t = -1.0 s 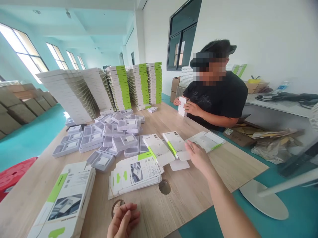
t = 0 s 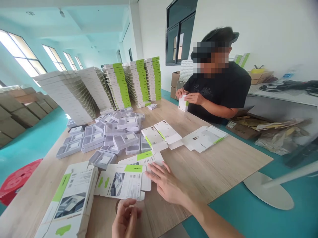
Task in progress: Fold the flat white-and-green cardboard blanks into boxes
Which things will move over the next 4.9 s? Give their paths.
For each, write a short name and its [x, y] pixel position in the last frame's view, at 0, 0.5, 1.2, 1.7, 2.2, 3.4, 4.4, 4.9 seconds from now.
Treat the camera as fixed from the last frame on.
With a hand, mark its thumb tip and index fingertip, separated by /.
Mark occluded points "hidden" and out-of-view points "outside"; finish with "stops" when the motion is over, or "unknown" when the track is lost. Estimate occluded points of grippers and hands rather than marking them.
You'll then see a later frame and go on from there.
white-and-green cardboard box: [122, 182] [118, 190] [105, 210] [123, 228] hidden [119, 206] [119, 216] [116, 222]
left hand: [136, 204]/[135, 203] [122, 197]/[110, 201] [102, 226]/[131, 196] [138, 203]/[143, 198] [125, 237]/[147, 202] [129, 188]/[134, 191] [126, 198]/[118, 184] [127, 207]/[126, 192]
right hand: [158, 183]/[144, 172] [154, 188]/[149, 174] [141, 227]/[132, 212] [138, 200]/[143, 190] [145, 190]/[152, 192] [142, 183]/[136, 183] [149, 191]/[146, 174] [153, 200]/[145, 187]

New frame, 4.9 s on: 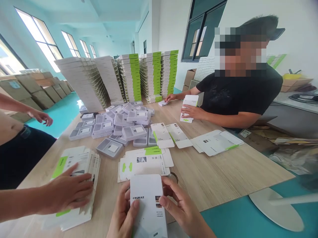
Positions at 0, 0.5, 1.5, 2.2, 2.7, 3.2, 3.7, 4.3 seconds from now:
white-and-green cardboard box: [148, 209] [148, 209] [158, 224] [172, 237] [172, 234] [165, 232] [155, 232] [162, 232]
left hand: [134, 195]/[132, 181] [138, 195]/[138, 186] [143, 210]/[148, 193] [159, 231]/[163, 221] [155, 229]/[153, 208] [155, 210]/[159, 210] [148, 216]/[153, 206] [151, 215]/[158, 202]
right hand: [160, 193]/[152, 180] [159, 199]/[158, 188] [161, 191]/[146, 180] [169, 202]/[156, 197] [167, 204]/[179, 202] [162, 204]/[163, 208] [178, 215]/[172, 217] [173, 218]/[167, 224]

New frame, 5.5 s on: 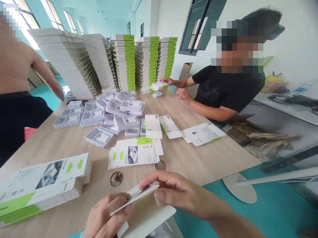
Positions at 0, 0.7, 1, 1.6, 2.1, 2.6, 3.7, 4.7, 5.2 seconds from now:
white-and-green cardboard box: [143, 213] [142, 201] [141, 191] [138, 176] [130, 177] [130, 176] [129, 175] [129, 166] [133, 165]
left hand: [120, 223]/[130, 206] [139, 203]/[151, 177] [143, 203]/[145, 180] [131, 182]/[132, 172] [112, 174]/[123, 175] [116, 169]/[111, 172] [117, 169]/[117, 167] [123, 161]/[124, 160] [118, 160]/[124, 159]
right hand: [151, 193]/[140, 189] [152, 189]/[139, 189] [151, 181]/[138, 186] [158, 171]/[152, 165] [141, 171]/[142, 186] [140, 168]/[144, 180] [138, 169]/[133, 170] [140, 158]/[133, 155] [141, 158]/[135, 162]

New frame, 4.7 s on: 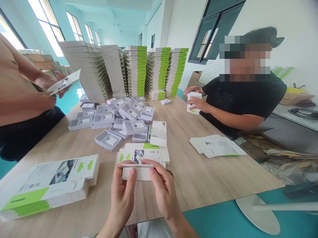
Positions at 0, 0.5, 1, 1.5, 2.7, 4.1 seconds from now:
white-and-green cardboard box: [138, 173] [141, 172] [148, 168] [151, 132] [145, 135] [152, 133]
right hand: [149, 166]/[141, 162] [149, 165]/[142, 168] [156, 162]/[152, 164] [158, 129]/[156, 127] [153, 115]/[145, 117] [154, 126]/[155, 124]

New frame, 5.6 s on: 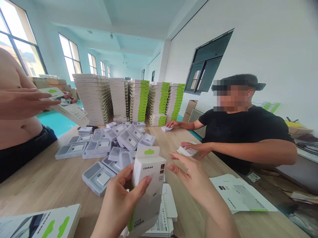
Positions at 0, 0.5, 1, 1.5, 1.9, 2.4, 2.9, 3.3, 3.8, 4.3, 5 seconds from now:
white-and-green cardboard box: [147, 190] [152, 220] [195, 202] stops
white-and-green cardboard box: hidden hidden [141, 204] [137, 217] [136, 225] [145, 223] outside outside outside outside outside
left hand: [151, 174]/[146, 162] [130, 177]/[134, 175] [129, 224]/[132, 193] [121, 229]/[129, 211] outside/[131, 220] outside/[113, 206] outside/[123, 221] outside outside/[131, 228] outside outside/[109, 234]
right hand: [166, 161]/[166, 155] [156, 210]/[153, 181] [205, 195]/[202, 194] [164, 222]/[163, 209] [161, 225]/[163, 224] outside outside outside/[141, 213] [147, 237]/[143, 228] outside outside

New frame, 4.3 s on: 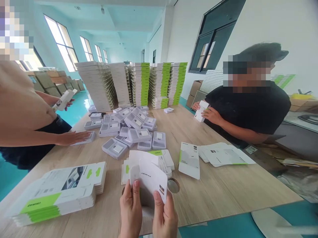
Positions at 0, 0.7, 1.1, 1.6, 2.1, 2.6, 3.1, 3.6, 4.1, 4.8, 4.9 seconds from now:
white-and-green cardboard box: [148, 185] [153, 195] [151, 197] [148, 206] [157, 204] [160, 207] [156, 212] [158, 210] [154, 217] [158, 213] [158, 210]
left hand: [137, 179]/[140, 184] [140, 196]/[130, 174] [136, 212]/[137, 197] unknown
right hand: [157, 188]/[154, 182] [164, 192]/[161, 176] [164, 209]/[168, 187] [175, 210]/[173, 199] unknown

